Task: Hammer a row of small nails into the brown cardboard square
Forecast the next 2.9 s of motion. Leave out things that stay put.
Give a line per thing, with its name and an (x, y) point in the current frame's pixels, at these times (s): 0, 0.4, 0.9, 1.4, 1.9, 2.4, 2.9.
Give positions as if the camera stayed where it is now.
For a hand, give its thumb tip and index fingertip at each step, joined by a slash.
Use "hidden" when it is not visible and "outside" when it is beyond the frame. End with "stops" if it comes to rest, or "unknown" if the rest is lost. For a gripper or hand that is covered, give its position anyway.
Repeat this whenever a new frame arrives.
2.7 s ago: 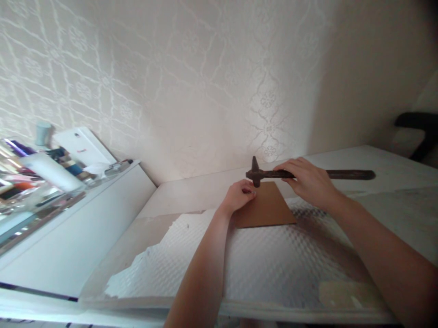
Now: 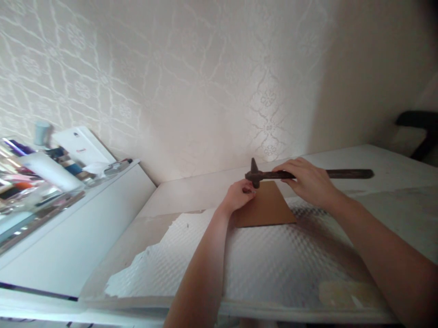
dark metal hammer: (304, 174) (304, 174) (304, 174) (302, 178) (322, 181) (336, 180) (425, 179)
left hand: (254, 195)/(255, 191) (253, 195)/(255, 191) (253, 195)/(255, 191) (253, 196)/(254, 193) (242, 185)/(245, 183) (245, 211)/(232, 185) (242, 211)/(226, 187)
right hand: (284, 177)/(274, 174) (285, 178)/(274, 175) (285, 178)/(275, 175) (284, 179)/(273, 176) (297, 171)/(295, 164) (318, 169)/(317, 162) (394, 162)/(385, 162)

